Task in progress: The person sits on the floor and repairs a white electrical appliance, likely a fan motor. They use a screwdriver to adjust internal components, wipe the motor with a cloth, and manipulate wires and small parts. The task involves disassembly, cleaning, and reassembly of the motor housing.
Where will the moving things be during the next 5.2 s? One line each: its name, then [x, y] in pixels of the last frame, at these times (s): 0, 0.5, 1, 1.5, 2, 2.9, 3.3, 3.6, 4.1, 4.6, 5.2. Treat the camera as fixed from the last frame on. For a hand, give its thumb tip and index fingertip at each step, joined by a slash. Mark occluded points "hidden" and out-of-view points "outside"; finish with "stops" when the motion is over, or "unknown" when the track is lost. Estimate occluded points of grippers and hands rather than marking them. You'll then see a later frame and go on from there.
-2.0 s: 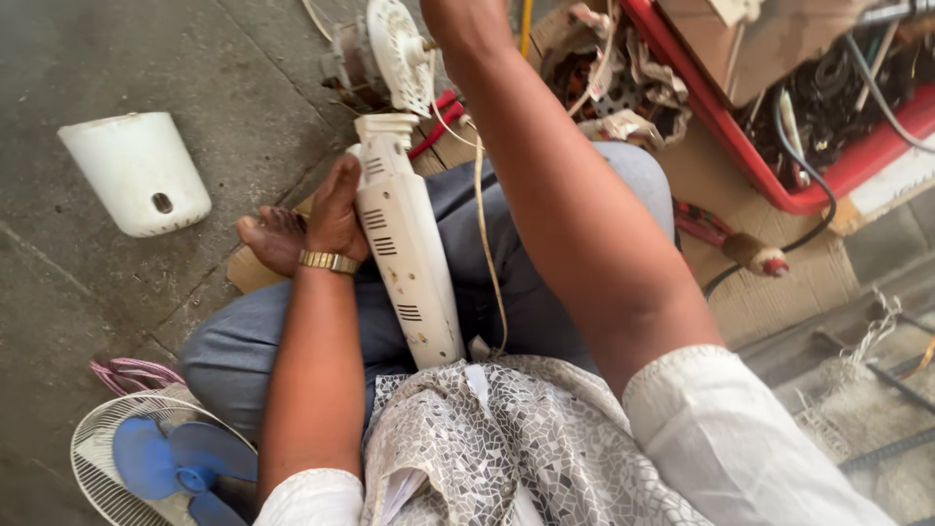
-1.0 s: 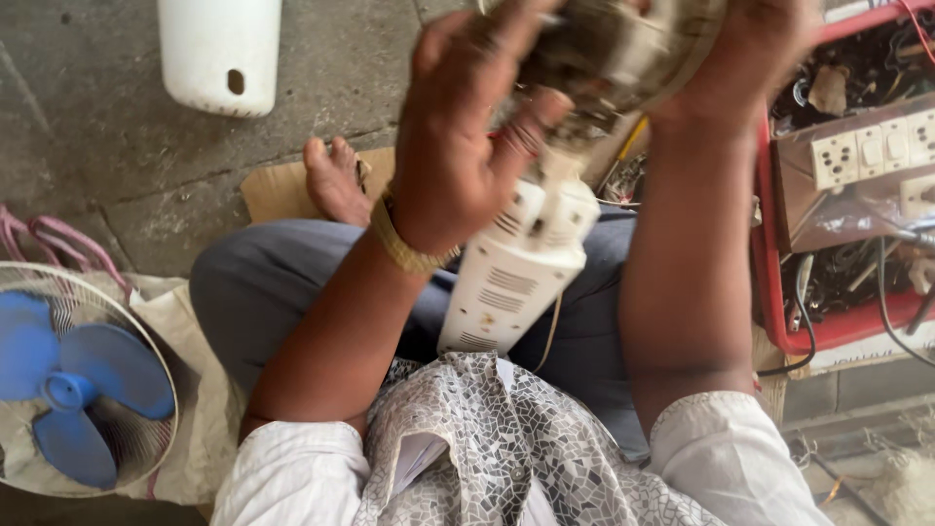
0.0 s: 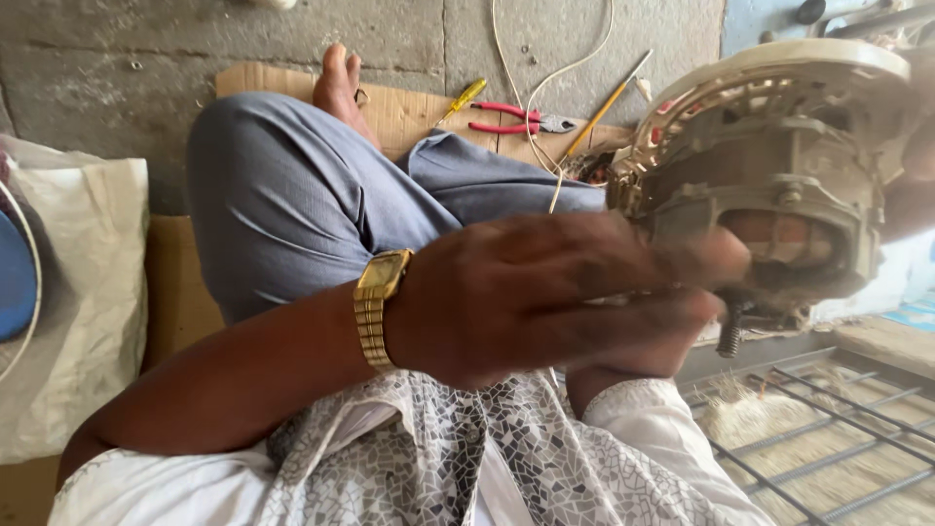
white fan body with exposed motor: [752, 190] [653, 209] [566, 153] [506, 118] [451, 86] [410, 242] [416, 252] [415, 150] [436, 67] [449, 96] [515, 114]
small white knob with metal pin: hidden [901, 295] [843, 369] [659, 236] [597, 192] [514, 236] [508, 238] [512, 230] [532, 185] hidden hidden
left hand: [616, 325]/[678, 279] [588, 363]/[560, 249] [498, 278]/[533, 156] [460, 264]/[497, 132] [430, 182]/[484, 56] [424, 218]/[453, 91] [442, 241]/[463, 131] [470, 234]/[482, 131] [497, 206]/[490, 113] [483, 221]/[488, 122] [555, 251]/[585, 197]
right hand: outside/[870, 64] [910, 316]/[888, 202] [824, 378]/[920, 286] [706, 256]/[827, 236] [577, 215]/[605, 180] [515, 265]/[510, 216] [507, 265]/[506, 217] [513, 256]/[512, 209] [552, 196]/[526, 169] [571, 153]/[575, 144] [560, 128]/[567, 112]

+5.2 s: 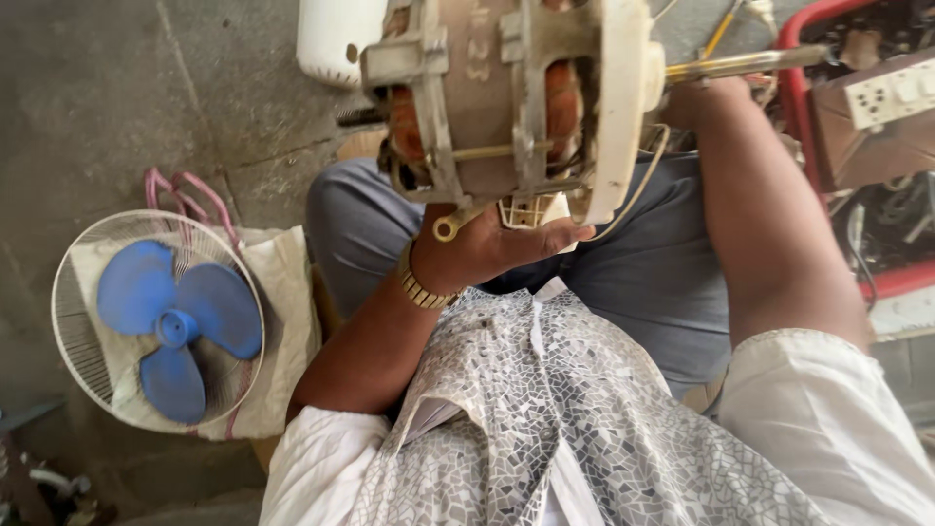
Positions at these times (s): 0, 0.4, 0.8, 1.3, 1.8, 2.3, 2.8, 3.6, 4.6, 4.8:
white fan body with exposed motor: [504, 124] [531, 107] [662, 114] [684, 95] [680, 108] [686, 127] [693, 122] [685, 122] [683, 102] [697, 103]
left hand: [588, 238]/[584, 182] [596, 238]/[582, 153] [561, 255]/[512, 148] [561, 188]/[528, 231] [554, 187]/[531, 237] [550, 222]/[523, 238] [549, 234]/[533, 218] [549, 238]/[532, 205] [598, 271]/[542, 126] [572, 280]/[483, 106]
right hand: [665, 94]/[673, 72] [681, 241]/[719, 36] [688, 225]/[715, 58] [776, 177]/[726, 68] [731, 201]/[695, 114] [729, 230]/[672, 123] [763, 223]/[708, 132] [732, 224]/[677, 117] [852, 71]/outside [780, 66]/outside

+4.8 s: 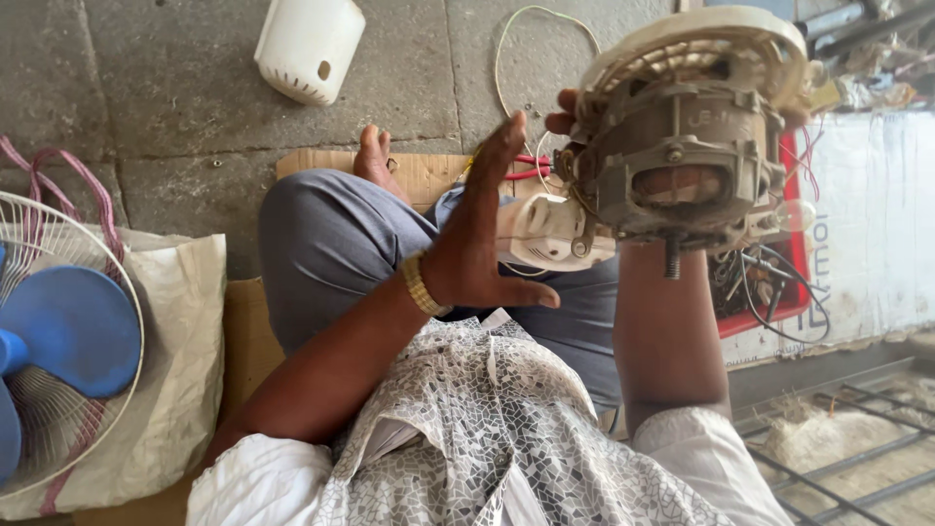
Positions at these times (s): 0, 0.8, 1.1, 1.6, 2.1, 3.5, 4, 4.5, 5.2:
white fan body with exposed motor: [665, 168] [535, 97] [518, 86] [564, 186] [558, 220] [509, 200] stops
left hand: [555, 299]/[512, 137] [577, 177]/[523, 114] [545, 130]/[508, 95] [562, 236]/[546, 221] [442, 69]/[445, 123] [391, 80]/[412, 126] [419, 167]/[415, 124] [416, 119]/[406, 119] [421, 123]/[412, 117]

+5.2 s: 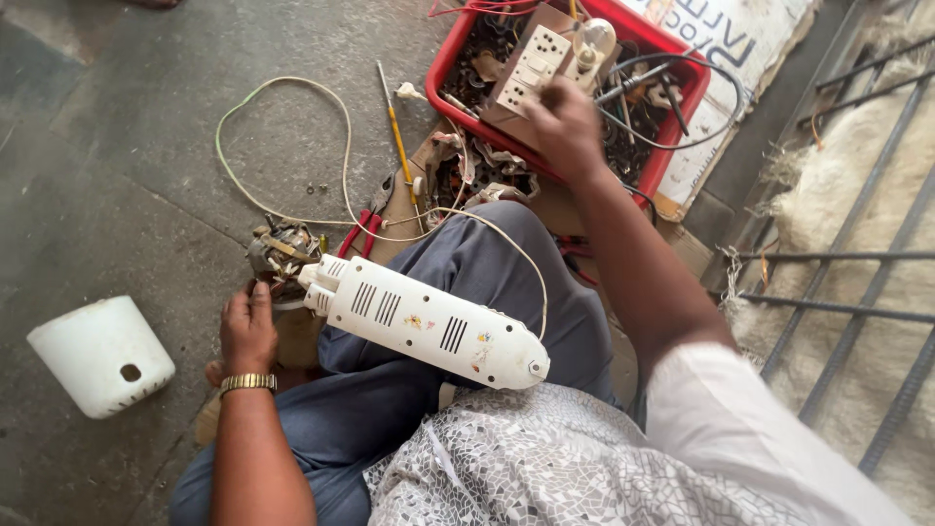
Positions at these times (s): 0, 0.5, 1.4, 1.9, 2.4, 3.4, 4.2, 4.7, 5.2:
wooden socket board with bulb: [545, 73] [548, 80] [688, 54] [718, 124] [655, 128] stops
left hand: [262, 286]/[257, 281] [266, 282]/[255, 277] [263, 288]/[249, 285] [256, 293]/[242, 289] [243, 297]/[231, 294] [242, 279]/[214, 270] [245, 299]/[212, 286] [237, 305]/[191, 293] outside/[33, 486]
right hand: [516, 109]/[531, 101] [540, 125]/[556, 132] [710, 92]/[697, 90] [760, 156]/[738, 156] [719, 152]/[761, 153] outside [578, 88]/[572, 88] [584, 79]/[571, 93] [567, 81]/[568, 94]

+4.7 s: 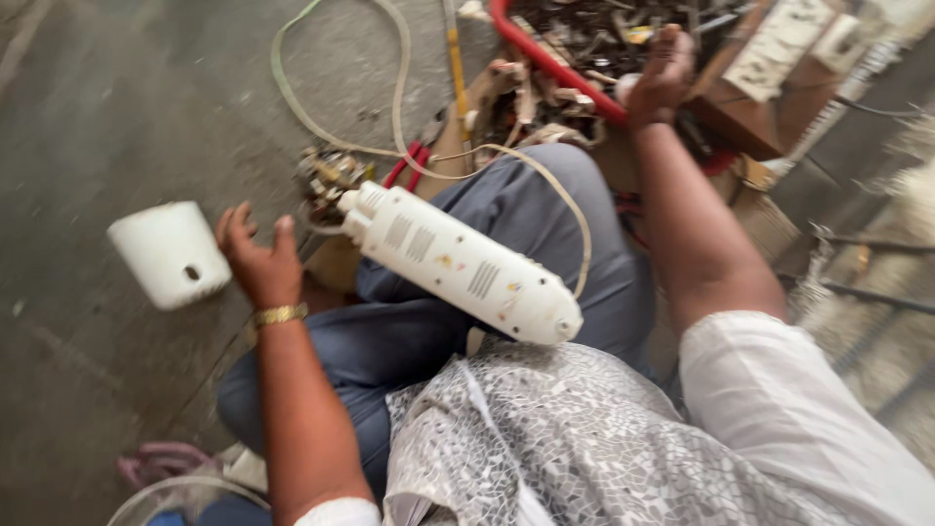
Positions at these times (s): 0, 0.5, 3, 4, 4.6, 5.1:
white fan body with exposed motor: [406, 237] [406, 237] [406, 237] [406, 237] [406, 159] [397, 183]
brown cloth rag: hidden hidden outside [349, 42] [345, 42] [336, 51]
left hand: [285, 221]/[245, 205] [53, 407]/[105, 353] [227, 200]/[245, 216] [222, 200]/[237, 220] [335, 171]/[309, 178] [337, 148]/[293, 152]
right hand: [678, 1]/[660, 20] [658, 4]/[656, 23] outside [388, 95]/[364, 73] [364, 59]/[349, 57] [341, 85]/[341, 73]

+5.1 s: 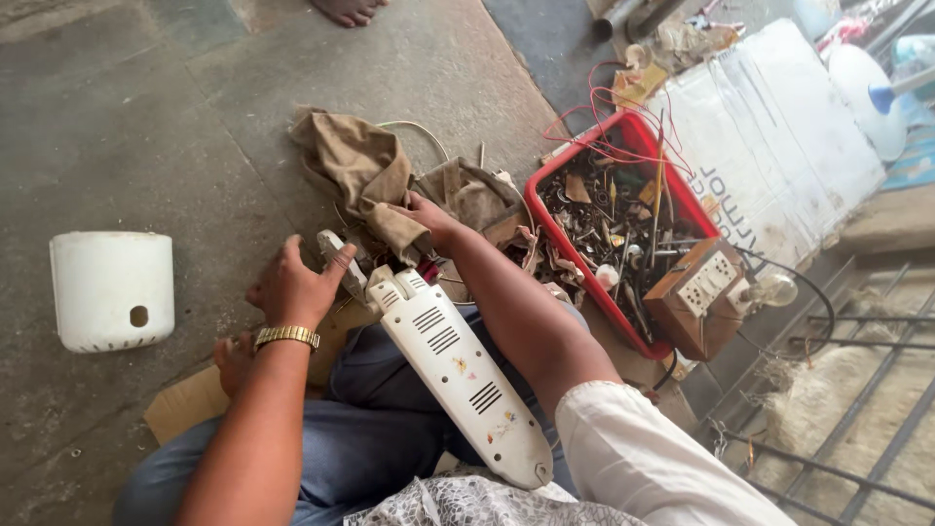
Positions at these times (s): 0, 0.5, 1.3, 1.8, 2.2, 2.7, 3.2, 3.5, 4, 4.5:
white fan body with exposed motor: [413, 307] [408, 325] [215, 268] [289, 260] [288, 270] [389, 294] [311, 271] [349, 302] [306, 281] [294, 273]
brown cloth rag: [380, 175] [366, 179] [146, 145] [326, 152] [336, 196] [217, 258] [288, 199] [231, 263] [443, 120] [358, 209]
left hand: [351, 253]/[295, 239] [322, 237]/[305, 258] [175, 270]/[161, 252] [215, 247]/[234, 234] [206, 245]/[229, 233] [253, 234]/[257, 230] [226, 237]/[248, 230] [214, 252]/[229, 225] [210, 240]/[240, 236] [214, 242]/[245, 238]
right hand: [375, 203]/[372, 191] [375, 180]/[349, 182] [181, 118]/[182, 114] [380, 137]/[367, 117] [354, 212]/[349, 157] [302, 244]/[283, 235] [306, 227]/[268, 181] [285, 298]/[258, 256] [476, 83]/[465, 46] [412, 230]/[382, 189]

